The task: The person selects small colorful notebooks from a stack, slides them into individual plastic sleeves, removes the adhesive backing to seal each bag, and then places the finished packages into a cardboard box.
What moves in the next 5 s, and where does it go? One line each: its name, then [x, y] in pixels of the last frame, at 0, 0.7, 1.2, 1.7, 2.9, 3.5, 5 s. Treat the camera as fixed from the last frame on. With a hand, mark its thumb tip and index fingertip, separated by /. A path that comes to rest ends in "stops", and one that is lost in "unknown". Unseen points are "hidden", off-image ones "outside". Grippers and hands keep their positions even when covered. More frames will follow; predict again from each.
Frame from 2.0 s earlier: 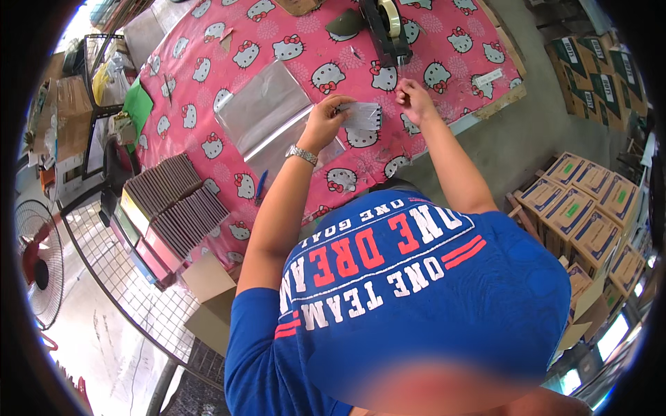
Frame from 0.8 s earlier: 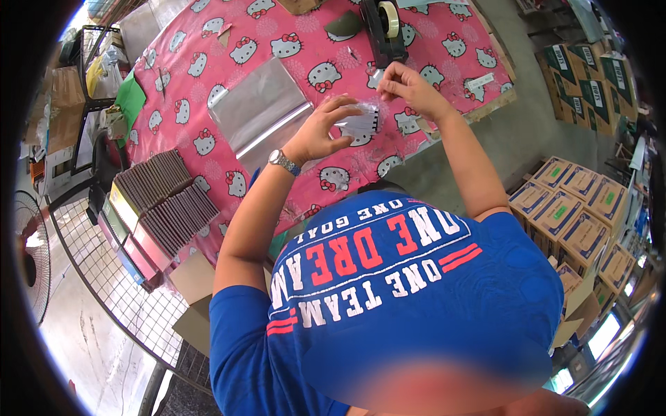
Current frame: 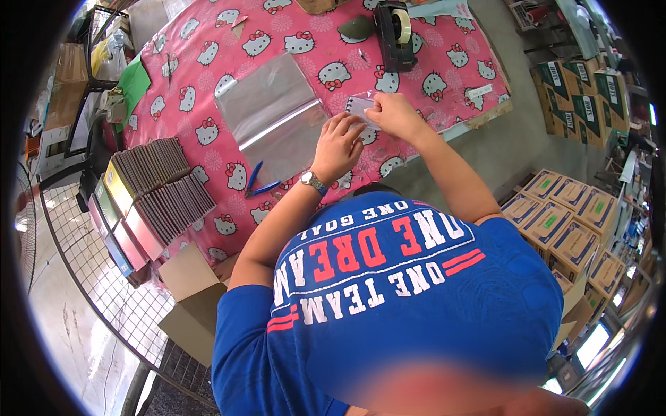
left hand: [358, 139]/[364, 125] [373, 138]/[380, 117] [372, 147]/[380, 127] [373, 138]/[378, 117] [343, 127]/[363, 84] [353, 121]/[366, 92] [355, 108]/[362, 93]
right hand: [368, 114]/[376, 113] [370, 104]/[378, 101] [376, 98]/[371, 78] [370, 91]/[367, 68] [379, 109]/[369, 85] [392, 86]/[387, 74] [410, 54]/[410, 58]

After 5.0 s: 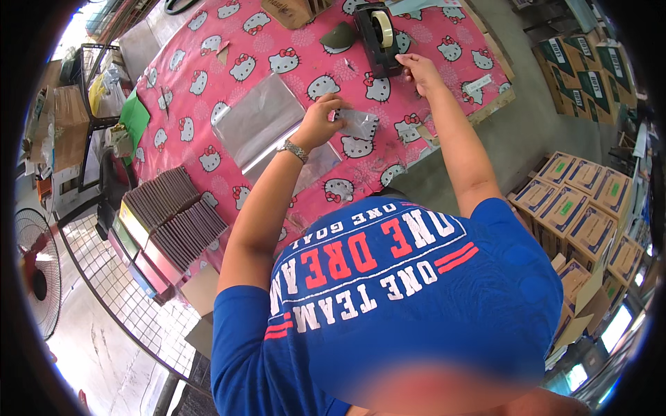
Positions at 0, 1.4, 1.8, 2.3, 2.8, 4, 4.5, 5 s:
plastic-wrapped notebook pack with purple cover: [357, 125] [372, 111] [451, 39] [445, 20] [435, 24] stops
bundle of colorful spiral notebooks: hidden hidden hidden hidden [119, 242] [120, 247] [159, 264] [161, 286]
green and yellow spiral notebooks: hidden hidden hidden hidden [129, 226] [146, 202] [142, 209] [158, 277]
left hand: [345, 123]/[350, 107] [361, 102]/[353, 88] [344, 119]/[346, 113] [218, 203]/[217, 191] [116, 249]/[115, 248] [122, 263]/[114, 254] [161, 278]/[154, 274] [161, 303]/[155, 285]
right hand: [397, 56]/[398, 60] [380, 131]/[383, 110] [460, 35]/[464, 44] [441, 18]/[463, 16] [136, 200]/[135, 195] [135, 202]/[136, 170] [127, 207]/[123, 179] [142, 286]/[118, 261]

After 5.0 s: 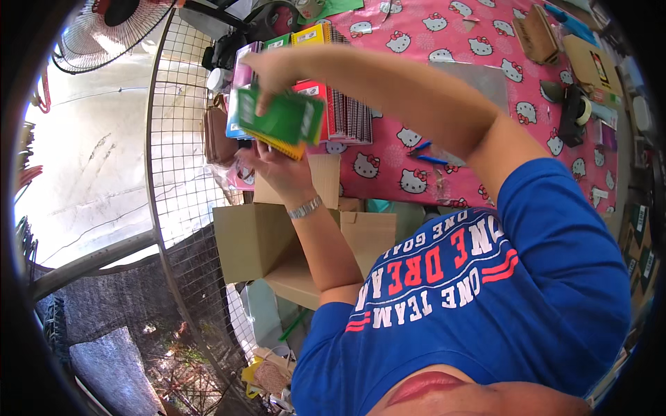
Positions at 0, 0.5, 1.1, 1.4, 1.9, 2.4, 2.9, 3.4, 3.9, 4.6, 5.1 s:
bundle of colorful spiral notebooks: [277, 127] [303, 179] [303, 187] [285, 196] [348, 194] [477, 128] [469, 138] [484, 121] [468, 112] stops
green and yellow spiral notebooks: [279, 118] [302, 184] [320, 170] [307, 176] hidden hidden hidden hidden hidden hidden hidden
red spiral notebook: [313, 94] [302, 106] [302, 193] [314, 203] hidden hidden hidden hidden hidden hidden hidden
pink spiral notebook: [270, 106] [270, 106] [265, 125] [278, 201] [346, 220] hidden hidden hidden hidden hidden hidden
blue spiral notebook: [233, 114] [233, 114] [233, 114] [236, 109] [341, 185] [396, 162] [442, 144] [477, 130] [467, 114] [470, 114] [473, 111]
left hand: [257, 142]/[266, 121] [288, 195]/[282, 180] [282, 198]/[287, 182] [265, 209]/[270, 186] [328, 196]/[337, 181] [472, 147]/[463, 117] [464, 156]/[457, 126] [460, 135]/[461, 114] [448, 105]/[440, 95] [448, 105]/[434, 93] [424, 120]/[419, 108]
right hand: [260, 105]/[250, 62] [296, 101]/[294, 68] [253, 121]/[256, 101] [249, 152]/[239, 125] [379, 216]/[344, 199] [474, 147]/[483, 118] [465, 153]/[476, 124] [486, 138]/[491, 114] [478, 122]/[478, 124] [491, 105]/[491, 107] [455, 157]/[458, 148]

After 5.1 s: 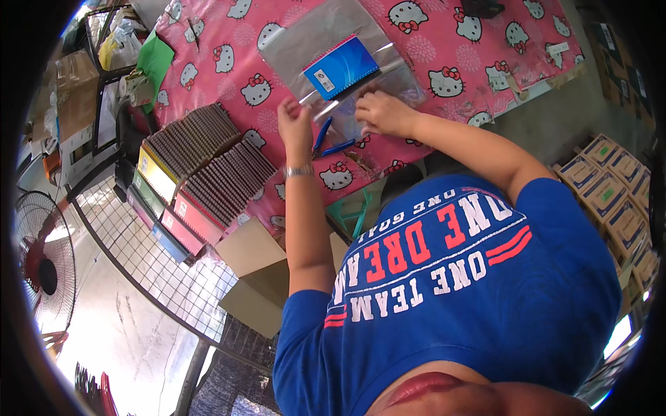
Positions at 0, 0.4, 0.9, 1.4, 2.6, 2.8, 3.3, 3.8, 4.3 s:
clear plastic wrapping sheet: [341, 75] [344, 76] [343, 75] [343, 68] [339, 61] [337, 58] [337, 58] [340, 68] [336, 68]
left hand: [307, 108]/[295, 98] [323, 147]/[319, 142] [324, 147]/[319, 137] [330, 145]/[326, 133] [381, 101]/[360, 78] [386, 99]/[363, 74] [382, 101]/[363, 73] [317, 70]/[311, 58] [285, 40]/[268, 26]
right hand: [362, 123]/[359, 112] [361, 114]/[361, 112] [365, 108]/[363, 105] [350, 116]/[353, 109] [372, 40]/[365, 35] [333, 60]/[322, 51] [315, 25]/[314, 22] [347, 70]/[343, 67] [337, 74]/[333, 72]

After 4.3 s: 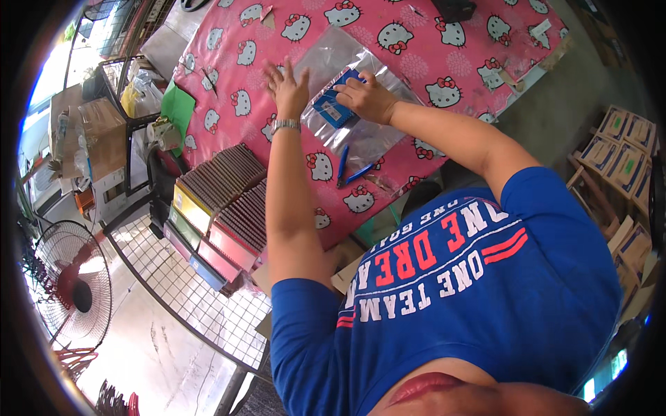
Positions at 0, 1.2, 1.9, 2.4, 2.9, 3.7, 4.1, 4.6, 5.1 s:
bundle of colorful spiral notebooks: [339, 99] [358, 90] [348, 91] [346, 96] [346, 95] [367, 64] [441, 56] [450, 55] [452, 56]
blue spiral notebook: [339, 99] [357, 90] [346, 92] [346, 97] [346, 94] hidden hidden hidden hidden
clear plastic wrapping sheet: [343, 96] [357, 84] [353, 89] [346, 94] [344, 96] [371, 59] [448, 50] [459, 48] [458, 49]
left hand: [296, 76]/[279, 64] [347, 99]/[346, 101] [353, 111]/[341, 95] [346, 120]/[348, 100] [352, 117]/[353, 99] [315, 28]/[345, 54] [380, 54]/[404, 50] [425, 54]/[432, 49] [429, 53]/[433, 45]
right hand: [345, 101]/[342, 100] [359, 143]/[352, 112] [466, 4]/[464, 5] [348, 85]/[349, 87] [362, 101]/[363, 93] [385, 90]/[383, 66] [463, 63]/[454, 40] [454, 63]/[438, 45] [446, 55]/[443, 45]

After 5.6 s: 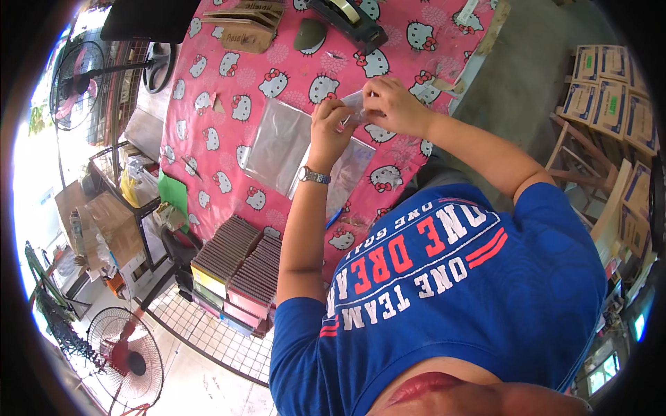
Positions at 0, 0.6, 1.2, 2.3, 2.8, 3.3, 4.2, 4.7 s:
clear plastic wrapping sheet: [357, 107] [364, 102] [360, 104] [366, 99] [367, 91] stops
clear plastic wrapping sheet: [297, 154] [297, 154] [297, 154] [297, 154] [264, 120] [298, 153] [298, 160] [302, 152]
blue-handled pliers: [333, 219] [333, 219] [333, 219] [333, 219] [333, 219] [332, 217] [307, 216] [319, 214]
left hand: [358, 126]/[354, 112] [360, 116]/[353, 110] [355, 119]/[345, 99] [369, 125]/[344, 96] [287, 130]/[280, 120] [314, 179]/[310, 171] [364, 188]/[349, 178] [373, 191]/[360, 185]
right hand: [370, 117]/[371, 110] [370, 19]/[380, 19] [357, 67]/[362, 69] [385, 116]/[371, 81] [302, 61]/[292, 46] [344, 209]/[341, 205] [328, 205]/[325, 199] [337, 211]/[329, 197]

